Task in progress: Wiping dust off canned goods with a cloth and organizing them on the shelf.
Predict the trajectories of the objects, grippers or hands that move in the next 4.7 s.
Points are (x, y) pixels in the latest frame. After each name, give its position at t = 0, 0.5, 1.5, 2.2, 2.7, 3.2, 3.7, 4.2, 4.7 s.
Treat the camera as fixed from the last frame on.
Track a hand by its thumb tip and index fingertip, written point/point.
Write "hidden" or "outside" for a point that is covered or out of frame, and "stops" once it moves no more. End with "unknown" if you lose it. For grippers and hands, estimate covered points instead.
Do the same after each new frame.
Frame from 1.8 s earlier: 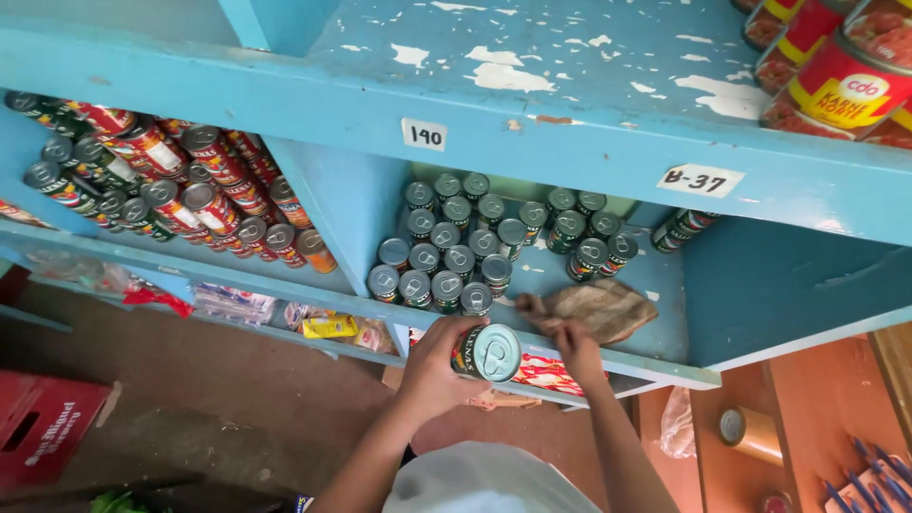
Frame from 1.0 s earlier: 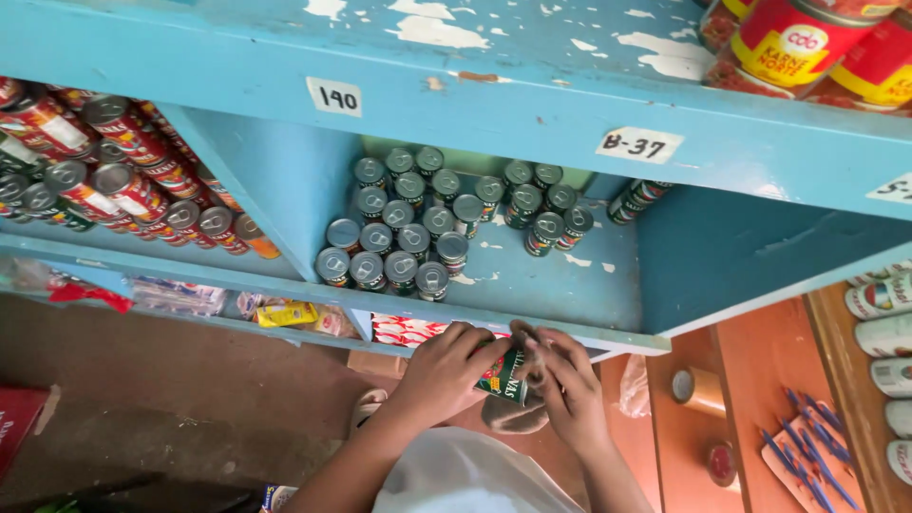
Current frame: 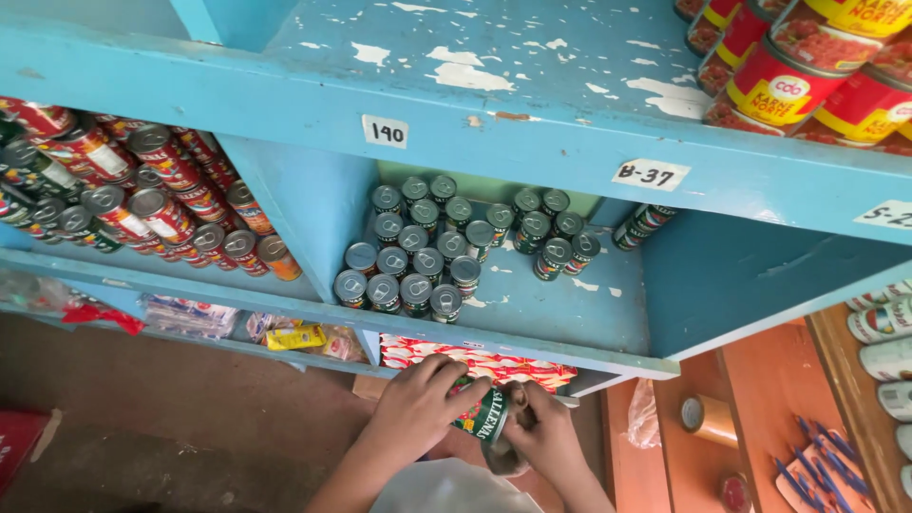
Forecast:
green sardine can: (482, 409) (488, 429) (490, 390) (497, 378) (493, 382) (485, 399) (488, 391) stops
brown cloth rag: (509, 439) (514, 456) (526, 432) (530, 375) (532, 410) (517, 443) (527, 402) (528, 436) (526, 445)
left hand: (452, 406)/(485, 381) (459, 420)/(496, 392) (459, 384)/(494, 361) (492, 403)/(497, 346) (475, 398)/(497, 352) (465, 409)/(492, 369) (484, 411)/(494, 360) (485, 402)/(489, 357) (482, 401)/(494, 360)
right hand: (511, 422)/(520, 410) (517, 440)/(523, 417) (521, 410)/(527, 402) (537, 389)/(529, 359) (525, 386)/(530, 372) (507, 424)/(505, 410) (517, 389)/(518, 374) (529, 430)/(513, 412) (535, 432)/(517, 418)

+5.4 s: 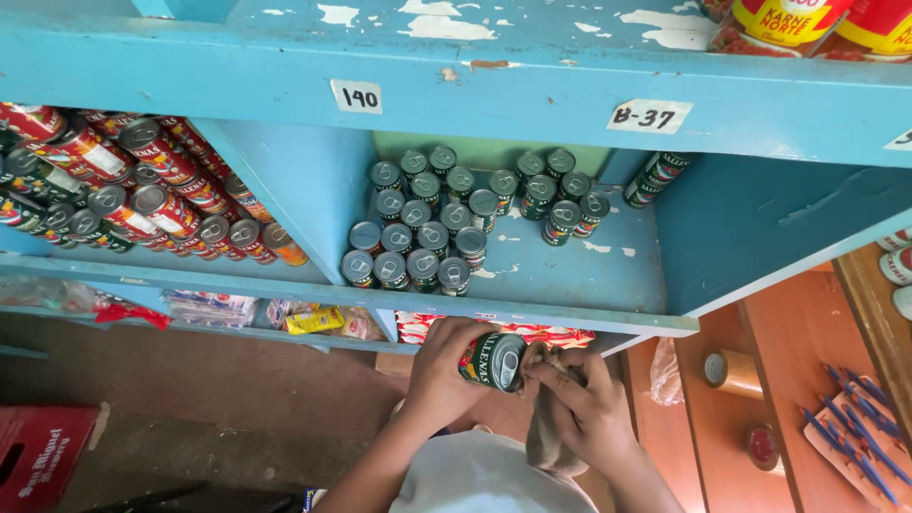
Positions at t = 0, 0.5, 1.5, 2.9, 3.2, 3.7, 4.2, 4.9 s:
green sardine can: (493, 361) (500, 365) (496, 349) (504, 338) (506, 340) (508, 354) (500, 346) (527, 358)
brown cloth rag: (546, 420) (537, 385) (548, 409) (539, 425) (567, 404) (563, 366) (537, 422) (553, 434)
left hand: (498, 377)/(495, 329) (505, 384)/(507, 336) (494, 358)/(495, 317) (500, 347)/(500, 304) (506, 358)/(499, 306) (505, 355)/(509, 318) (484, 352)/(502, 313) (516, 367)/(530, 326)
right hand: (563, 397)/(534, 370) (545, 382)/(522, 353) (558, 391)/(529, 367) (555, 389)/(545, 349) (591, 365)/(599, 331) (569, 367)/(572, 341) (540, 403)/(525, 380) (550, 401)/(552, 380)

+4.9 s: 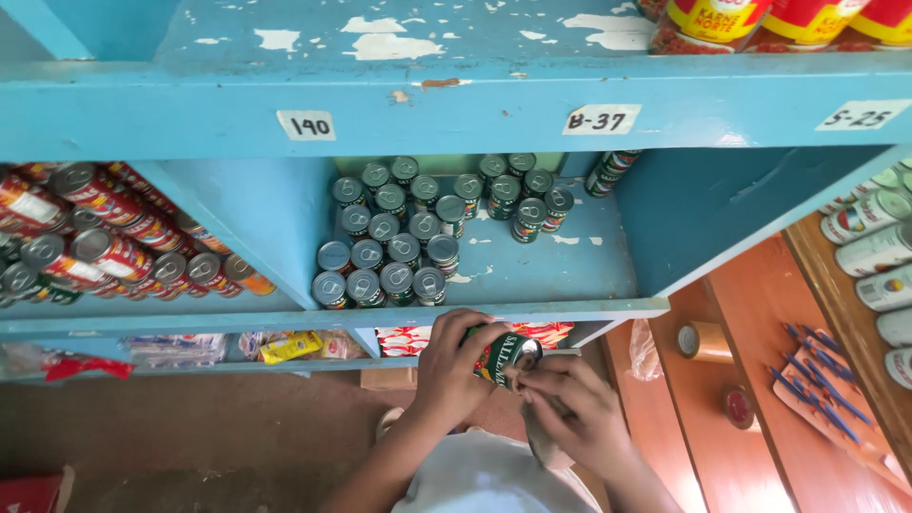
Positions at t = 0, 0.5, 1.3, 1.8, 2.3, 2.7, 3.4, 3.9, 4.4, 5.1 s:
green sardine can: (506, 356) (489, 355) (405, 328) (375, 359) (388, 343) (420, 349) (406, 343) (374, 354) (351, 347) (361, 357)
brown cloth rag: (542, 427) (536, 407) (397, 385) (347, 415) (375, 408) (390, 403) (372, 408) (363, 400) (311, 423) (344, 408)
left hand: (497, 366)/(505, 325) (482, 359)/(502, 325) (388, 339)/(420, 303) (362, 369)/(397, 338) (382, 363)/(406, 323) (408, 362)/(438, 326) (393, 364)/(424, 326) (365, 374)/(393, 335) (341, 365)/(366, 324) (346, 382)/(378, 338)
right hand: (534, 395)/(534, 375) (518, 391)/(521, 370) (394, 378)/(397, 355) (355, 391)/(359, 369) (383, 385)/(389, 365) (394, 382)/(397, 363) (379, 391)/(385, 368) (377, 390)/(389, 366) (318, 411)/(335, 377) (396, 407)/(419, 390)

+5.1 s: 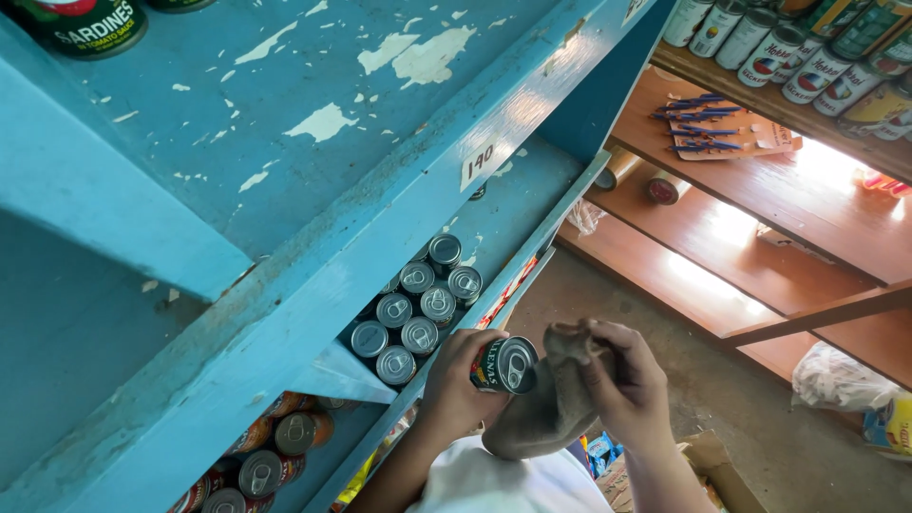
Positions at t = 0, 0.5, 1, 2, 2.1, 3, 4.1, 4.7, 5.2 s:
green sardine can: (503, 365) (521, 361) (523, 371) (539, 367) stops
brown cloth rag: (549, 402) (574, 379) (569, 382) (592, 423) (593, 437) (587, 412) (590, 392) (580, 408) (570, 407)
left hand: (509, 394)/(505, 336) (514, 374)/(524, 326) (526, 393)/(534, 342) (540, 383)/(553, 339) (543, 387)/(553, 340) (534, 383)/(557, 344) (539, 382)/(558, 337) (536, 386)/(561, 349) (543, 378)/(559, 337)
right hand: (580, 360)/(586, 330) (568, 368)/(563, 345) (565, 367)/(563, 350) (575, 409)/(579, 385) (575, 412)/(580, 391) (587, 406)/(584, 385) (586, 381)/(591, 361) (582, 404)/(582, 384) (583, 409)/(582, 388)

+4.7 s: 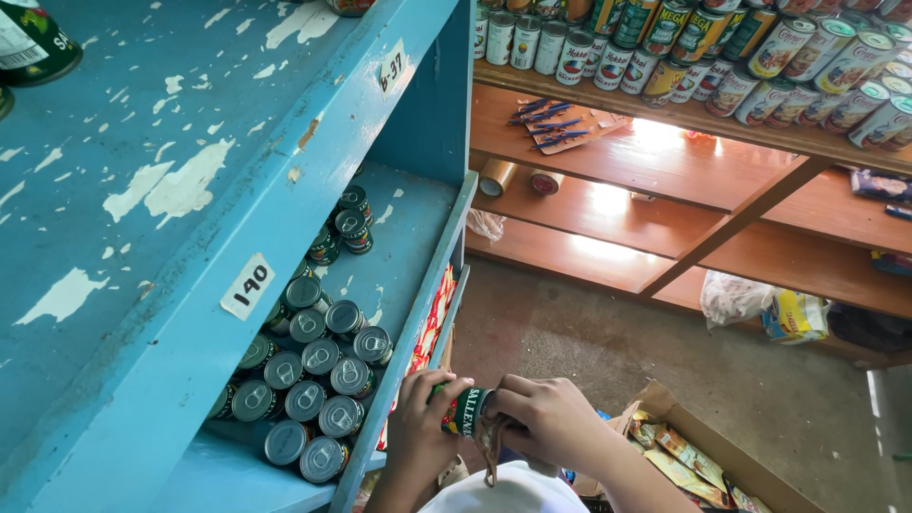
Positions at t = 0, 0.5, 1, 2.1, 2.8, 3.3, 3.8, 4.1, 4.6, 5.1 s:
green sardine can: (467, 412) (461, 408) (459, 398) (460, 395) (463, 397) (457, 393) (449, 396) (459, 399) stops
brown cloth rag: (499, 439) (488, 444) (498, 423) (506, 426) (504, 418) (507, 418) (510, 416) (507, 420) (521, 442) (511, 423)
left hand: (463, 425)/(471, 382) (464, 417)/(462, 374) (459, 414)/(456, 369) (461, 405)/(456, 366) (467, 412)/(460, 368) (453, 412)/(453, 367) (445, 413)/(446, 366) (451, 414)/(457, 368) (459, 423)/(463, 373) (467, 417)/(462, 372)
right hand: (501, 433)/(494, 414) (501, 439)/(494, 420) (498, 418)/(496, 401) (495, 422)/(492, 404) (494, 394)/(495, 369) (489, 390)/(490, 366) (486, 395)/(488, 373) (486, 406)/(484, 388) (492, 415)/(489, 392) (490, 398)/(493, 375)

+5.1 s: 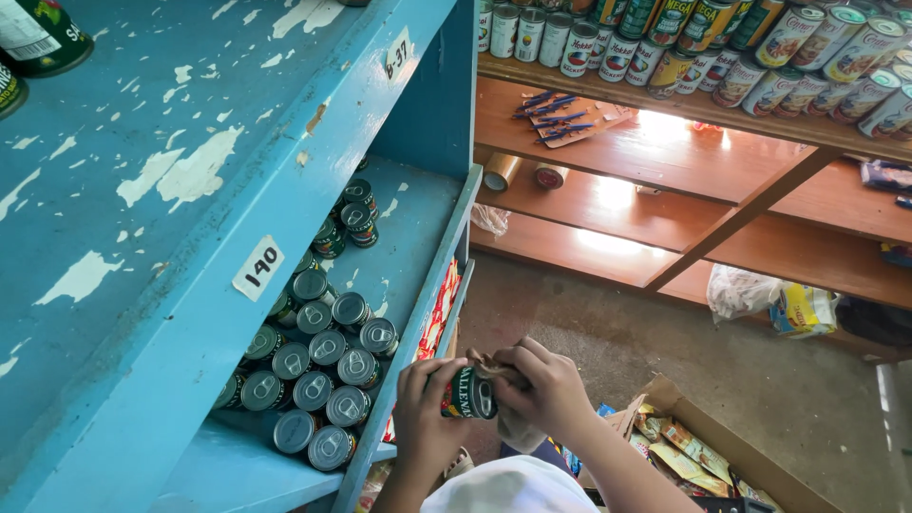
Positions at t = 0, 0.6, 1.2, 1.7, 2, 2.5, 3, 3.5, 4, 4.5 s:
green sardine can: (469, 392) (462, 387) (466, 393) (460, 389) (465, 392) (451, 388) (460, 386) (463, 394) (453, 390) (453, 384)
left hand: (471, 408)/(465, 364) (463, 404)/(456, 358) (460, 407)/(461, 362) (458, 404)/(455, 360) (460, 405)/(461, 361) (456, 397)/(448, 359) (452, 400)/(454, 357) (453, 408)/(456, 363) (446, 404)/(447, 360) (455, 397)/(448, 357)
right hand: (494, 389)/(496, 367) (493, 414)/(488, 397) (500, 394)/(494, 369) (499, 396)/(494, 373) (495, 391)/(493, 367) (491, 403)/(488, 383) (488, 417)/(484, 399) (489, 395)/(486, 373) (490, 393)/(486, 372) (484, 415)/(478, 396)

